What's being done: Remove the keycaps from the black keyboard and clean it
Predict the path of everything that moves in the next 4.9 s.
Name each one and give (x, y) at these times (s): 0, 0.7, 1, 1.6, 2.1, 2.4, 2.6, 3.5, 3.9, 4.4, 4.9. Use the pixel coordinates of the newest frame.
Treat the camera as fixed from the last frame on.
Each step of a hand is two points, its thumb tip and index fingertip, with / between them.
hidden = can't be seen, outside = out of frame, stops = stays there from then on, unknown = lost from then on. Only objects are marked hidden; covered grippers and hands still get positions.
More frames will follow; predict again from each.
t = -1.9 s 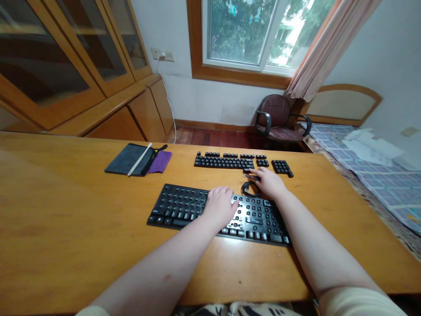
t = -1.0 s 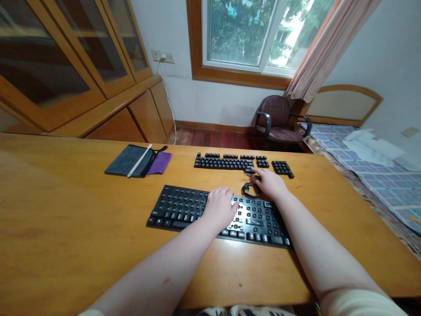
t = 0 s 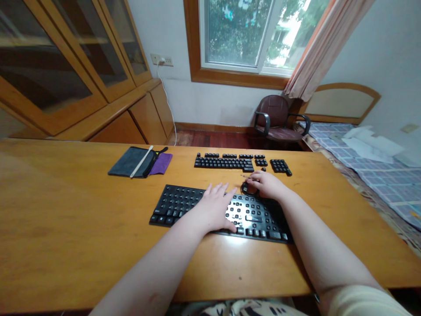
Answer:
black keyboard: (222, 214) (234, 219) (238, 216) stops
wire keycap puller: (253, 180) (269, 180) (267, 200) (249, 218) (273, 210) (264, 196) (261, 197) (258, 205) (255, 200) (255, 198) (246, 168)
small black keycap: hidden hidden hidden hidden (249, 221) (239, 207) (240, 203) (236, 200) (242, 196) (246, 192) (243, 165)
left hand: (236, 228)/(236, 188) (236, 239)/(241, 198) (243, 237)/(242, 198) (244, 235)/(243, 200) (245, 239)/(243, 199) (243, 214)/(243, 197) (241, 210)/(244, 199) (235, 198)/(237, 195) (235, 198)/(236, 194) (235, 201)/(237, 193) (231, 198)/(235, 194)
right hand: (248, 181)/(247, 183) (260, 179)/(258, 182) (264, 190)/(256, 202) (238, 229)/(242, 230) (252, 212)/(251, 219) (253, 192)/(250, 197) (248, 197)/(246, 199) (242, 207)/(238, 203) (247, 197)/(241, 191) (247, 196)/(245, 191) (242, 169)/(241, 166)

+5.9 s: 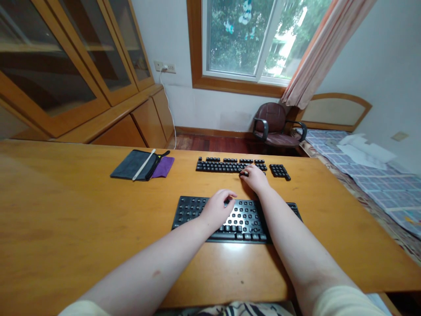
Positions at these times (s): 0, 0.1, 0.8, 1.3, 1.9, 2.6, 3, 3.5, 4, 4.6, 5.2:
wire keycap puller: (245, 175) (245, 174) (246, 173) (246, 173) (250, 170) (251, 213) (249, 214) (246, 225) (259, 212) (261, 201) (259, 205)
small black keycap: hidden hidden hidden hidden hidden hidden hidden hidden (240, 224) (240, 208) (237, 206)
left hand: (233, 201)/(237, 198) (233, 201)/(237, 198) (233, 201)/(236, 197) (233, 201)/(236, 197) (233, 201)/(237, 197) (229, 195)/(234, 194) (229, 196)/(234, 195) (231, 198)/(236, 197) (234, 202)/(239, 201) (243, 214)/(245, 206) (241, 211)/(243, 205)
right hand: (241, 176)/(241, 174) (242, 175)/(241, 173) (242, 175)/(241, 172) (242, 176)/(241, 173) (244, 167)/(244, 168) (237, 212)/(243, 221) (233, 217)/(242, 223) (230, 232)/(238, 233) (246, 208)/(242, 222) (256, 194)/(249, 202) (245, 202)/(241, 206)

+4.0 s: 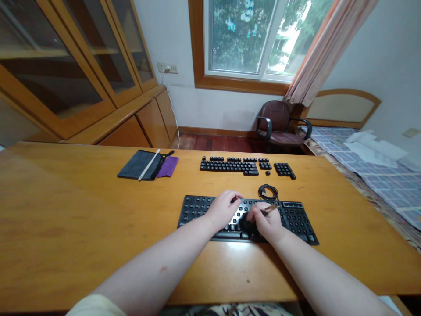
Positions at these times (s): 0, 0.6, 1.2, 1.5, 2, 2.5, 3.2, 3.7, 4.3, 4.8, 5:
wire keycap puller: (264, 212) (267, 200) (265, 204) (262, 211) (262, 205) (261, 207) (253, 203) (255, 201) (244, 178) stops
small black keycap: (246, 224) (246, 207) (242, 205) (239, 205) (239, 200) (239, 195) (243, 198) (244, 193) (240, 177) stops
left hand: (239, 201)/(244, 200) (248, 214)/(250, 205) (247, 210)/(248, 204) (244, 206)/(248, 201) (242, 204)/(244, 197) (238, 195)/(241, 191) (242, 201)/(243, 194) (239, 197)/(240, 193) (235, 193)/(239, 195) stops
right hand: (251, 208)/(248, 221) (261, 193)/(254, 201) (251, 201)/(246, 205) (246, 209)/(241, 207) (248, 200)/(243, 204) (248, 202)/(246, 208) (243, 203)/(243, 198) (245, 199)/(245, 194) (240, 180)/(240, 176) stops

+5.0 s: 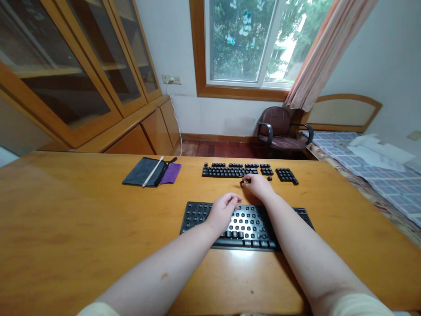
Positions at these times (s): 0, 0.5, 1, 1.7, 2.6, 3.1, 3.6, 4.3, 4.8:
wire keycap puller: (245, 183) (246, 181) (245, 181) (259, 217) (245, 236) (266, 206) (261, 201) (262, 203) (263, 208)
small black keycap: hidden hidden hidden hidden hidden (244, 219) (237, 202) (241, 203) (240, 201)
left hand: (237, 198)/(241, 201) (237, 199)/(242, 201) (237, 199)/(242, 202) (234, 196)/(239, 199) (235, 196)/(240, 200) (239, 200)/(244, 204) (243, 206)/(244, 200) (241, 200)/(245, 199) (241, 201)/(240, 195)
right hand: (243, 184)/(243, 180) (245, 182)/(244, 179) (245, 180)/(244, 177) (252, 216)/(245, 226) (232, 246)/(244, 242) (255, 199)/(253, 212) (254, 195)/(246, 201) (251, 200)/(245, 201) (251, 204)/(244, 206)

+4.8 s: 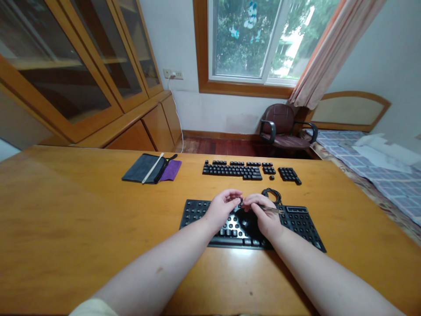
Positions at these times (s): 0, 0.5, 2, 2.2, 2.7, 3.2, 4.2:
wire keycap puller: (264, 208) (262, 206) (243, 182) (244, 181) (244, 178) (244, 178) (248, 210)
small black keycap: (241, 200) (241, 198) (239, 182) (240, 181) (241, 177) stops
left hand: (241, 200)/(241, 194) (241, 202)/(238, 196) (232, 192)/(234, 193) (232, 193)/(235, 194) (233, 193)/(235, 194) (233, 193)/(236, 194) (225, 188)/(228, 191)
right hand: (252, 203)/(245, 205) (249, 203)/(249, 212) (241, 185)/(240, 184) (243, 183)/(242, 183) (242, 179)/(243, 177) (243, 179)/(242, 176) (235, 212)/(234, 222)

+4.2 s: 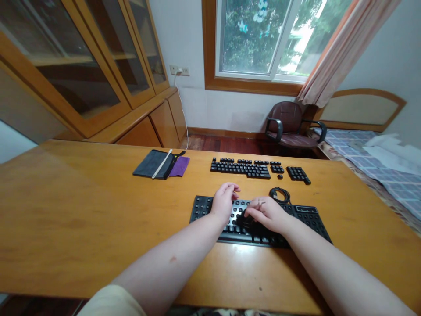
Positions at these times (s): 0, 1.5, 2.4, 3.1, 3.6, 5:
wire keycap puller: (257, 207) (274, 192) (270, 201) (269, 200) (271, 199) (248, 175)
small black keycap: hidden (252, 198) (246, 194) (245, 191) (246, 191) (244, 174)
left hand: (234, 185)/(237, 188) (254, 204)/(254, 194) (249, 197)/(250, 192) (246, 194)/(247, 185) (247, 196)/(248, 189) (244, 191)/(248, 193)
right hand: (245, 209)/(243, 218) (263, 187)/(256, 194) (254, 196)/(248, 195) (255, 196)/(248, 197) (262, 194)/(253, 199) (247, 175)/(245, 174)

